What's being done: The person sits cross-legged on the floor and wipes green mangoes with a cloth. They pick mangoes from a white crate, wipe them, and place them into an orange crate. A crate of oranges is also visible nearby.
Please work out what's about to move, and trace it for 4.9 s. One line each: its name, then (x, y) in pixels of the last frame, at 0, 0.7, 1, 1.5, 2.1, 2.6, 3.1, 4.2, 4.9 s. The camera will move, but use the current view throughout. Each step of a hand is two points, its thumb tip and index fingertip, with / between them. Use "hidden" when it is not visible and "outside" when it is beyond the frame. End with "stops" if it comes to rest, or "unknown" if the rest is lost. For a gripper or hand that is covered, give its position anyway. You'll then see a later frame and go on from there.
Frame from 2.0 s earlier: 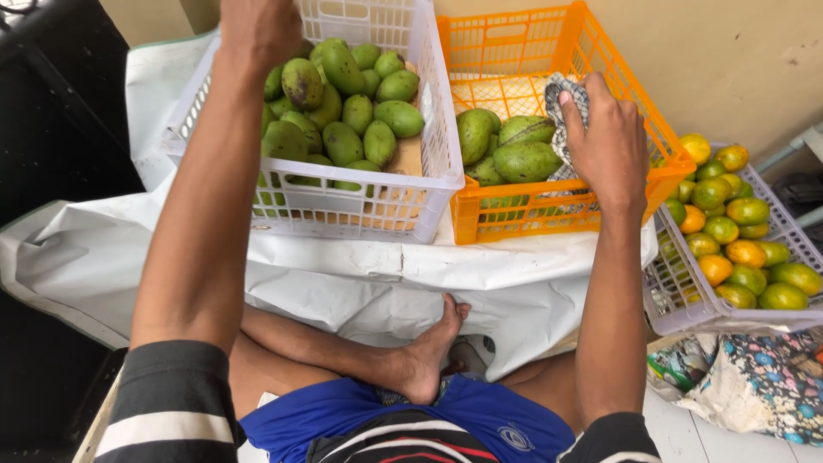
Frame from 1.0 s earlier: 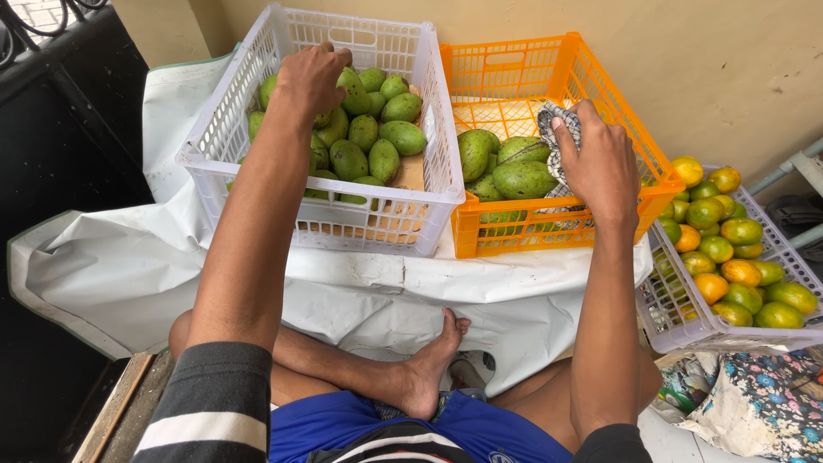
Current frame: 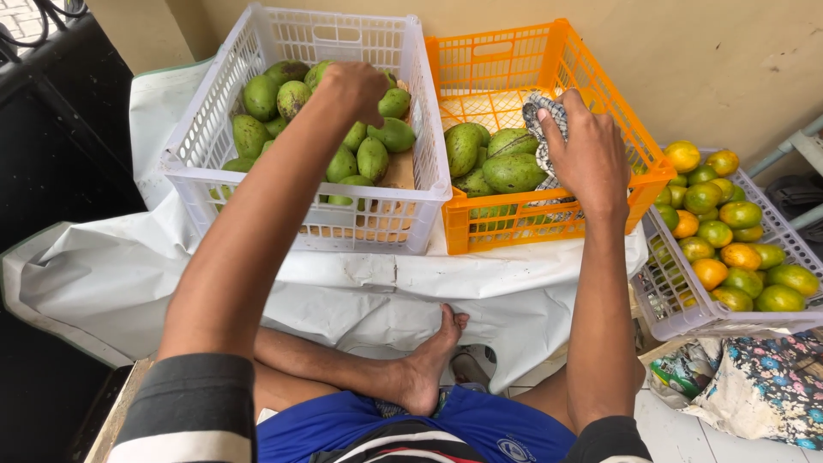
green mango: (392, 134) (400, 137) (401, 138) (401, 108) (423, 23) (433, 76) (418, 92) (433, 98) (438, 102)
checkered cloth: (543, 135) (543, 137) (542, 136) (541, 133) (544, 122) (562, 119) (572, 113) (582, 187) (442, 195)
left hand: (379, 126)/(356, 109) (388, 154)/(408, 118) (391, 159)/(395, 134) (412, 141)/(386, 114) outside/(410, 6) (411, 43)/(423, 67) (398, 66)/(413, 77) (415, 77)/(432, 65) (452, 112)/(459, 80)
right hand: (544, 113)/(563, 110) (544, 112)/(564, 111) (542, 112)/(560, 109) (542, 113)/(562, 112) (550, 99)/(573, 115) (589, 77)/(597, 115) (558, 103)/(589, 58) (610, 111)/(607, 98) (482, 99)/(490, 92)

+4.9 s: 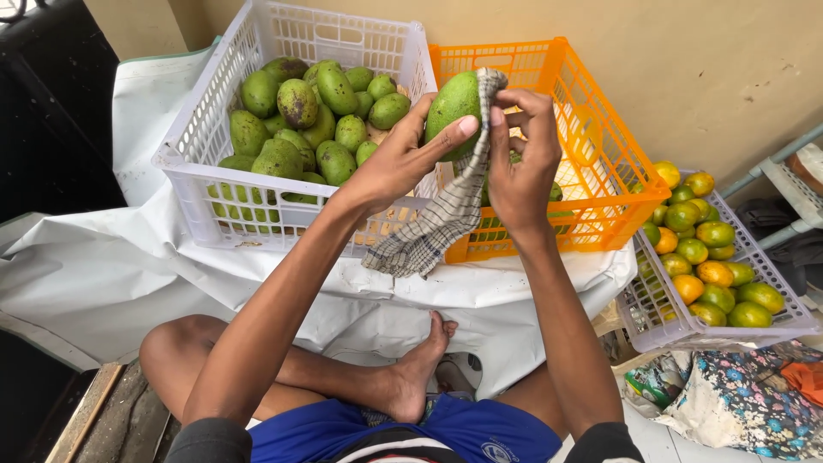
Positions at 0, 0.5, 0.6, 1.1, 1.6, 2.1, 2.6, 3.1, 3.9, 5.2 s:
green mango: (454, 113) (459, 114) (446, 97) (470, 124) (458, 126) (458, 101) (434, 81) (469, 130) (439, 97) (428, 108)
checkered cloth: (450, 206) (451, 207) (448, 207) (476, 195) (466, 200) (463, 199) (446, 195) (460, 197) (455, 165) (446, 164)
left hand: (470, 124)/(472, 93) (462, 124)/(458, 97) (459, 111)/(439, 81) (484, 151)/(472, 101) (476, 159)/(465, 91) (470, 132)/(451, 61) (448, 112)/(418, 55) (468, 159)/(468, 101) (447, 121)/(437, 68) (439, 138)/(424, 77)
right hand: (496, 113)/(504, 107) (481, 146)/(493, 78) (465, 163)/(483, 83) (531, 147)/(515, 75) (500, 124)/(489, 92) (493, 147)/(511, 90) (459, 156)/(472, 94) (490, 151)/(492, 101) (452, 181)/(473, 92) (438, 175)/(451, 96)

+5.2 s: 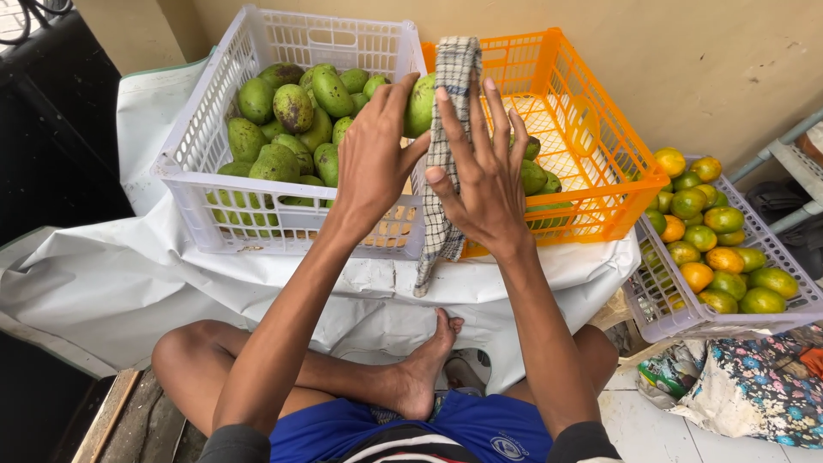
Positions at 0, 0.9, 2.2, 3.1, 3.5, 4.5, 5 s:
green mango: (422, 105) (431, 94) (453, 139) (421, 114) (431, 135) (449, 135) (436, 110)
checkered cloth: (440, 161) (438, 204) (449, 211) (436, 203) (444, 204) (441, 212) (438, 201)
left hand: (434, 135)/(416, 75) (437, 120)/(420, 85) (459, 164)/(452, 125) (441, 140)/(424, 83) (453, 161)/(444, 98) (453, 161)/(445, 128) (446, 136)/(440, 112)
right hand: (432, 173)/(443, 93) (457, 152)/(471, 94) (489, 150)/(482, 87) (435, 178)/(447, 102) (453, 170)/(444, 106) (453, 176)/(480, 96) (439, 189)/(462, 102)

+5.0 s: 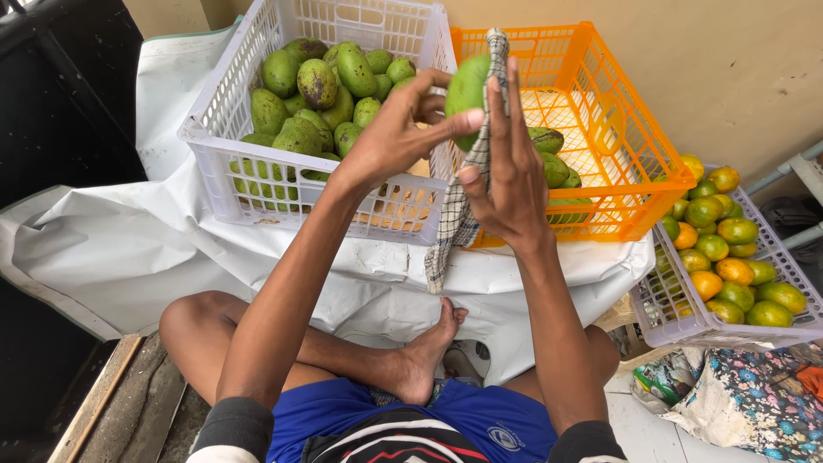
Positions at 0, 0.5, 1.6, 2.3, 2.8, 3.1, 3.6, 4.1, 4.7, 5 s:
green mango: (468, 93) (462, 82) (467, 105) (481, 125) (463, 78) (482, 118) (471, 120) (466, 106) (479, 122) (466, 85)
checkered cloth: (463, 186) (462, 183) (474, 167) (473, 199) (460, 172) (472, 194) (465, 199) (460, 200) (470, 205) (469, 192)
left hand: (478, 120)/(470, 96) (470, 104)/(458, 60) (481, 122)/(485, 75) (485, 153)/(489, 92) (469, 107)/(453, 69) (481, 151)/(484, 96) (482, 151)/(476, 101) (478, 141)/(455, 87) (482, 158)/(468, 100) (472, 118)/(446, 66)
right hand: (465, 174)/(496, 86) (462, 175)/(484, 86) (470, 180)/(495, 88) (523, 132)/(513, 91) (455, 174)/(502, 87) (499, 172)/(517, 86) (490, 170)/(498, 84) (493, 165)/(510, 85) (512, 156)/(504, 91) (512, 149)/(509, 85)

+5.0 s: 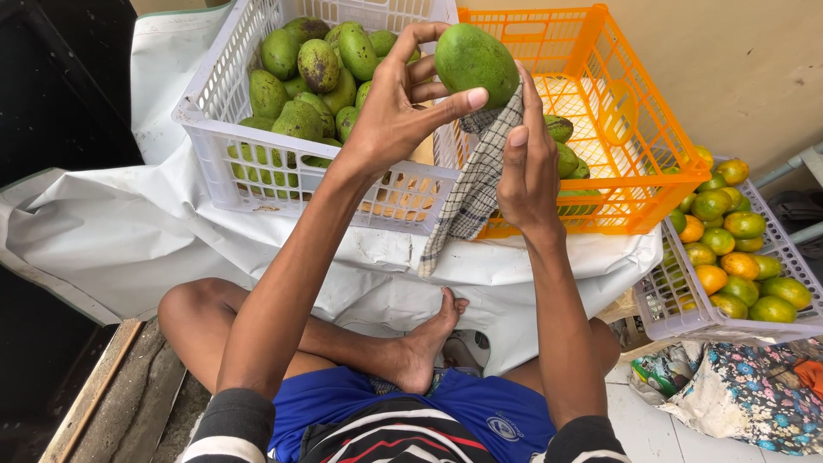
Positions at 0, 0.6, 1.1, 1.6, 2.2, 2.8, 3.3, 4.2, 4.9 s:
green mango: (477, 66) (498, 112) (499, 113) (501, 107) (485, 73) (483, 75) (480, 77) (491, 104) (488, 119)
checkered cloth: (477, 180) (480, 216) (481, 213) (479, 212) (495, 208) (509, 185) (509, 172) (495, 180) (492, 188)
left hand: (483, 101)/(456, 45) (498, 147)/(490, 84) (497, 146)/(490, 82) (498, 140)/(488, 76) (487, 102)/(471, 50) (485, 103)/(471, 48) (488, 104)/(470, 50) (496, 137)/(496, 64) (496, 154)/(496, 84)
right hand: (524, 135)/(522, 67) (548, 121)/(536, 103) (562, 120)/(538, 160) (563, 121)/(545, 159) (584, 117)/(550, 136) (569, 83)/(564, 87) (536, 121)/(529, 84) (490, 157)/(528, 69) (503, 144)/(509, 80)

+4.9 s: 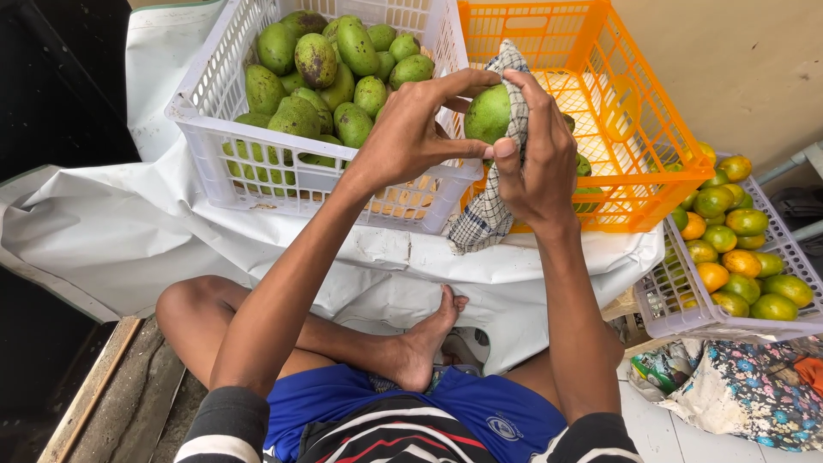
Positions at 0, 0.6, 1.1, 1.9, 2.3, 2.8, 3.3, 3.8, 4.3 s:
green mango: (490, 116) (487, 113) (481, 107) (498, 123) (485, 92) (498, 116) (494, 119) (495, 114) (486, 126)
checkered cloth: (494, 186) (491, 181) (488, 175) (493, 197) (494, 187) (492, 209) (488, 208) (490, 207) (483, 216)
left hand: (498, 151)/(498, 79) (495, 156)/(499, 84) (490, 148)/(491, 74) (502, 161)/(505, 90) (497, 129)/(486, 68) (501, 156)/(512, 72) (501, 158)/(514, 76) (498, 155)/(508, 77) (494, 164)/(502, 95)
right hand: (506, 142)/(511, 76) (496, 155)/(512, 79) (499, 147)/(505, 81) (538, 140)/(521, 82) (518, 128)/(520, 63) (542, 122)/(514, 58) (535, 124)/(511, 69) (545, 120)/(512, 64) (519, 131)/(507, 87)

